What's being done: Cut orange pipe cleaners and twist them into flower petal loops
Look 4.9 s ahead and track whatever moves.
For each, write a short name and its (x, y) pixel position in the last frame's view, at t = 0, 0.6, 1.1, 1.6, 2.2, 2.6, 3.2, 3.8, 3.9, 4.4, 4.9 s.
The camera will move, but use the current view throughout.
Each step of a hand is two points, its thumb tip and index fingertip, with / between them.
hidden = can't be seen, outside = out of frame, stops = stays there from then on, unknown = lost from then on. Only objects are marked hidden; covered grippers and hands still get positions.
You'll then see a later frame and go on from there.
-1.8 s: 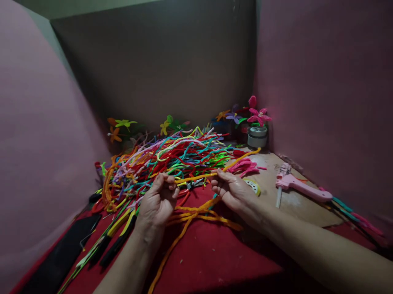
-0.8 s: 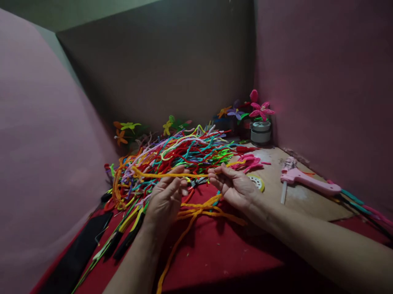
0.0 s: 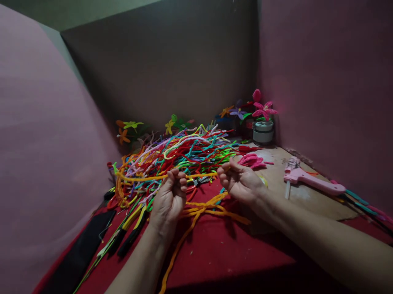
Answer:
orange pipe cleaner: (175, 176) (184, 179) (192, 178) (194, 180) (191, 178) stops
left hand: (173, 174)/(176, 172) (183, 177)/(187, 175) (181, 178)/(183, 175) (190, 179)/(192, 176) (198, 179)/(201, 174) (200, 181)/(206, 180) (197, 180)/(201, 181) (202, 183)/(203, 186) (200, 182)/(201, 185) (200, 180)/(200, 188) (201, 179)/(198, 190)
right hand: (227, 160)/(225, 167) (235, 152)/(229, 150) (213, 175)/(208, 166) (213, 173)/(208, 171) (207, 190)/(204, 197) (205, 199)/(205, 205) (207, 191)/(202, 197) (204, 191)/(203, 197) (204, 192)/(202, 195) (204, 195)/(202, 202) (206, 196)/(207, 201)

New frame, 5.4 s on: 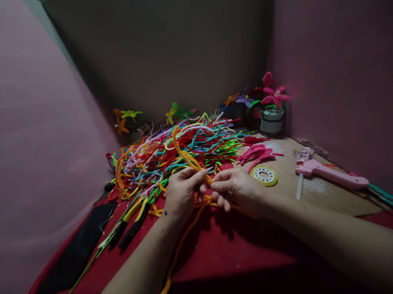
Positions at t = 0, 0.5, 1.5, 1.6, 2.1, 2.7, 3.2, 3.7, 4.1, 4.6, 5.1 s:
orange pipe cleaner: (195, 167) (198, 170) (206, 170) (206, 172) (205, 172) (205, 170) (208, 171) (208, 181) (205, 183) (213, 182) (214, 181)
left hand: (208, 171)/(205, 179) (205, 170)/(202, 177) (208, 174)/(208, 175) (213, 179)/(213, 181) (213, 178)/(213, 181) (213, 178)/(212, 182) (212, 178)/(213, 176) (212, 189)/(212, 193) (213, 186)/(207, 195) (209, 186)/(214, 184) (212, 183)/(208, 190)
right hand: (209, 187)/(212, 191) (208, 187)/(213, 193) (212, 184)/(217, 190) (213, 184)/(216, 191) (214, 188)/(211, 191) (214, 187)/(213, 190) (214, 183)/(216, 188) (215, 193)/(218, 198) (219, 192)/(218, 197) (216, 183)/(216, 190) (218, 190)/(219, 197)

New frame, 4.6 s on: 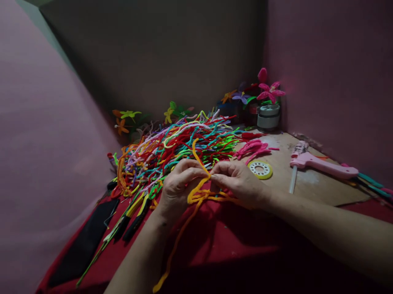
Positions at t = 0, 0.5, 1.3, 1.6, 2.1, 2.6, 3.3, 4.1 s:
orange pipe cleaner: (208, 176) (210, 175) (207, 176) (205, 176) (204, 179) (205, 183) (205, 178) (209, 167)
left hand: (204, 180)/(209, 177) (207, 177)/(204, 184) (209, 179)/(206, 187) (203, 178)/(201, 185) (197, 175)/(196, 182) (202, 181)/(202, 189) (208, 172)/(206, 177) (204, 159)/(202, 156)
right hand: (211, 177)/(211, 183) (213, 183)/(215, 190) (212, 183)/(213, 191) (214, 173)/(207, 171) (213, 181)/(216, 190) (209, 184)/(211, 191) (208, 179)/(211, 185) (212, 163)/(216, 169)

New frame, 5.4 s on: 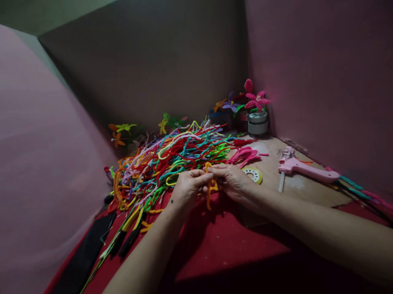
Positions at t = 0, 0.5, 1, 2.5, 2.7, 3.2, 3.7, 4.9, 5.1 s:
orange pipe cleaner: (209, 178) (206, 180) (207, 185) (209, 182) (209, 182) (210, 181) (210, 181) (216, 169) (217, 171)
left hand: (212, 174)/(209, 181) (211, 184)/(204, 190) (211, 187)/(205, 195) (212, 187)/(209, 193) (210, 186)/(206, 192) (214, 188)/(211, 194) (213, 187)/(209, 192) (210, 190)/(220, 183) (215, 190)/(224, 186)
right hand: (208, 171)/(207, 171) (206, 176)/(206, 175) (205, 176)/(207, 177) (205, 175)/(210, 180) (205, 174)/(210, 180) (206, 173)/(207, 175) (206, 171)/(207, 177) (215, 164)/(219, 165) (214, 164)/(218, 165)

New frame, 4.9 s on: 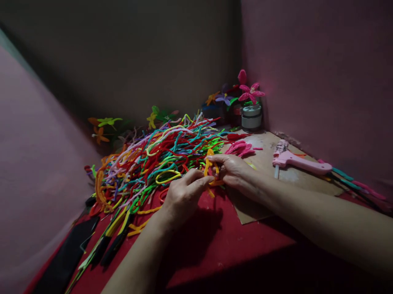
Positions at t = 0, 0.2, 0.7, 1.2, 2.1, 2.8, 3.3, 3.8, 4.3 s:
orange pipe cleaner: (209, 165) (210, 167) (203, 170) (201, 171) (200, 171) (202, 168) (202, 169) (203, 167) (199, 170)
left hand: (204, 187)/(214, 179) (208, 188)/(218, 183) (198, 179)/(202, 179) (198, 178)/(198, 183) (203, 184)/(203, 187) (200, 178)/(196, 181) (200, 183)/(204, 180) (199, 179)/(199, 182) (201, 180)/(195, 169)
right hand: (208, 159)/(212, 160) (207, 160)/(211, 160) (201, 167)/(207, 173) (200, 172)/(204, 179) (198, 175)/(207, 180) (201, 173)/(204, 176) (201, 176)/(207, 180) (203, 169)/(204, 172) (198, 173)/(202, 180)

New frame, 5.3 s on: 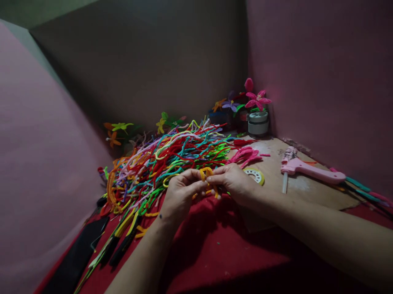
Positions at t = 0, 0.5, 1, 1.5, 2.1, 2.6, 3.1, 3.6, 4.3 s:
left hand: (209, 181)/(204, 179) (205, 186)/(207, 189) (212, 185)/(207, 178) (210, 196)/(208, 191) (207, 182)/(208, 183) (211, 177)/(207, 186) (207, 180)/(206, 188) (205, 180)/(201, 184) (207, 183)/(204, 183)
right hand: (207, 181)/(208, 185) (209, 186)/(211, 189) (212, 175)/(212, 177) (211, 175)/(213, 179) (206, 177)/(214, 182) (209, 167)/(211, 177) (208, 168)/(209, 175) (206, 173)/(212, 174) (206, 173)/(215, 171)

